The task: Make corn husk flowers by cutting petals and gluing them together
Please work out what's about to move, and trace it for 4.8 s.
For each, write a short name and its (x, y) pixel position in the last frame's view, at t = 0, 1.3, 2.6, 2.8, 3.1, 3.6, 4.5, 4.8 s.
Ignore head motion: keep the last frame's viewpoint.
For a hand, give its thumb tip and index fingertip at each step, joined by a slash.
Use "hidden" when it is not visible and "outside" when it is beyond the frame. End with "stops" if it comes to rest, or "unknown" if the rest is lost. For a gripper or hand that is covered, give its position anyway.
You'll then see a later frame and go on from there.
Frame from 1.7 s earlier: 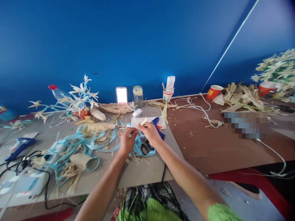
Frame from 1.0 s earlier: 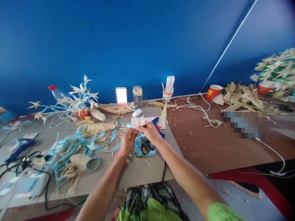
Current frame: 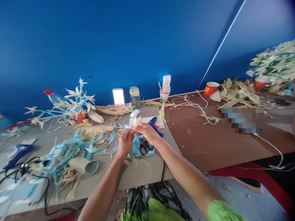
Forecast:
small corn husk flower: (136, 122) (135, 125) (137, 122) (139, 121) (146, 116) (135, 121) (135, 121) (140, 118)
left hand: (132, 130)/(134, 135) (134, 131)/(137, 136) (136, 131)/(139, 137) (138, 133)/(139, 135) (134, 131)/(135, 136) stops
right hand: (133, 128)/(134, 130) (134, 130)/(137, 132) (134, 128)/(138, 130) (135, 125)/(141, 128) (140, 120)/(146, 124) (133, 127)/(136, 128) (133, 129)/(136, 130) (137, 124)/(140, 126)

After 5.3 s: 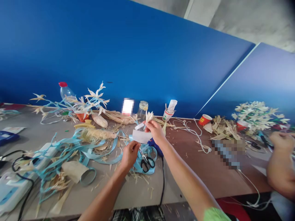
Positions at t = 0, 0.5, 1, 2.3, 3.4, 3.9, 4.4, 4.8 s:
small corn husk flower: (149, 117) (142, 120) (143, 120) (139, 119) (139, 120) (143, 120) (141, 122) (144, 122)
right hand: (146, 123)/(144, 124) (145, 124)/(145, 126) (147, 124)/(148, 126) (141, 126)/(140, 127) (141, 121)/(142, 121) (145, 124)/(145, 126) (143, 128)/(143, 129) (140, 129)/(144, 130)

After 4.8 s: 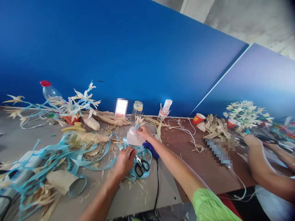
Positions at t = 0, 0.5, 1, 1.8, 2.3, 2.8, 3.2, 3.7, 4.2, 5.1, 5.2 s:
small corn husk flower: (139, 123) (150, 119) stops
white round lid: (133, 131) (131, 128) (132, 128) (144, 123) stops
left hand: (135, 150)/(135, 155) (135, 150)/(135, 154) (134, 150)/(135, 153) (134, 150)/(135, 153) (132, 149)/(132, 151) (130, 148)/(127, 155) (117, 143)/(118, 145) (121, 143)/(120, 146) (120, 142)/(119, 151) (120, 142)/(123, 144) (120, 142)/(122, 142)
right hand: (134, 131)/(138, 132) (129, 132)/(138, 125) (129, 130)/(137, 127) (140, 127)/(148, 125) (136, 141)/(138, 142) (133, 145)/(137, 150) (140, 141)/(140, 144) (137, 145)/(138, 148) (139, 145)/(141, 154) (139, 147)/(135, 148) (139, 147)/(135, 147)

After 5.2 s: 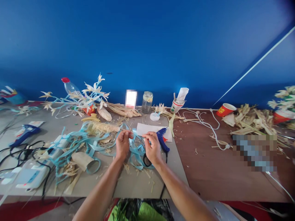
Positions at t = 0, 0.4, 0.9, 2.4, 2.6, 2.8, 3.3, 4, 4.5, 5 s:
thin wire: (138, 136) (136, 136) (138, 139) hidden hidden (131, 131) hidden hidden hidden hidden
left hand: (128, 132)/(130, 133) (129, 132)/(129, 133) (133, 135)/(130, 143) (129, 135)/(130, 133) (129, 133)/(130, 133) (130, 132)/(132, 132) (127, 131)/(126, 133) (129, 132)/(129, 129) (128, 133)/(127, 125) (128, 133)/(127, 128)
right hand: (147, 139)/(142, 138) (144, 139)/(141, 140) (142, 139)/(147, 148) (143, 121)/(142, 122) (140, 122)/(140, 124) (135, 133)/(136, 134) (137, 143)/(136, 143) (137, 120)/(139, 121) (135, 116)/(138, 110) (131, 121)/(133, 119)

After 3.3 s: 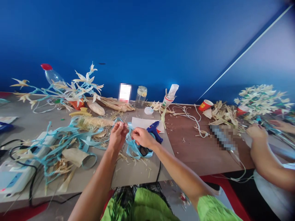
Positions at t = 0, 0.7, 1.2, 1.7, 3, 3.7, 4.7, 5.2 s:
whole dried corn husk bundle: (117, 105) (117, 105) (117, 105) (115, 106) (127, 108) (135, 107) (131, 107) (132, 107)
left hand: (125, 124)/(124, 126) (126, 125)/(125, 122) (125, 126)/(123, 119) (125, 125)/(123, 121) (126, 125)/(124, 121) (126, 124)/(125, 120) (126, 125)/(125, 121) (119, 122)/(118, 122)
right hand: (134, 135)/(134, 135) (132, 114)/(134, 115) (129, 110)/(131, 104) (125, 115)/(128, 113) (132, 124)/(134, 126) (136, 125)/(137, 126) (138, 125)/(134, 128) (140, 125)/(134, 127)

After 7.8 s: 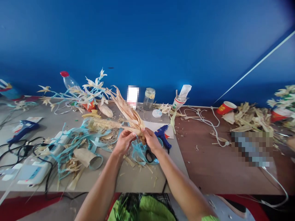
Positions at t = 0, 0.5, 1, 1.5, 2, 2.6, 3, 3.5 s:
whole dried corn husk bundle: (130, 114) (136, 115) (116, 121) (122, 127) (129, 134) stops
pale smooth corn husk leaf: (106, 110) (106, 110) (106, 110) (103, 111) (114, 112) (129, 125) (143, 112) (132, 122)
yellowish corn husk strip: (129, 129) (120, 127) (121, 128) (114, 127) (108, 126) (114, 126) (114, 126) (118, 126)
left hand: (136, 134)/(135, 133) (127, 127)/(128, 135) (129, 131)/(129, 134) (127, 127)/(130, 131) (116, 126)/(124, 128) (123, 128)/(125, 136) (110, 125)/(116, 134) (116, 126)/(122, 131)
right hand: (142, 128)/(142, 135) (144, 126)/(143, 130) (119, 117)/(120, 115) (105, 116)/(108, 111) (122, 109)/(122, 114) (138, 127)/(141, 127) (148, 120)/(146, 119) (129, 135)/(131, 127)

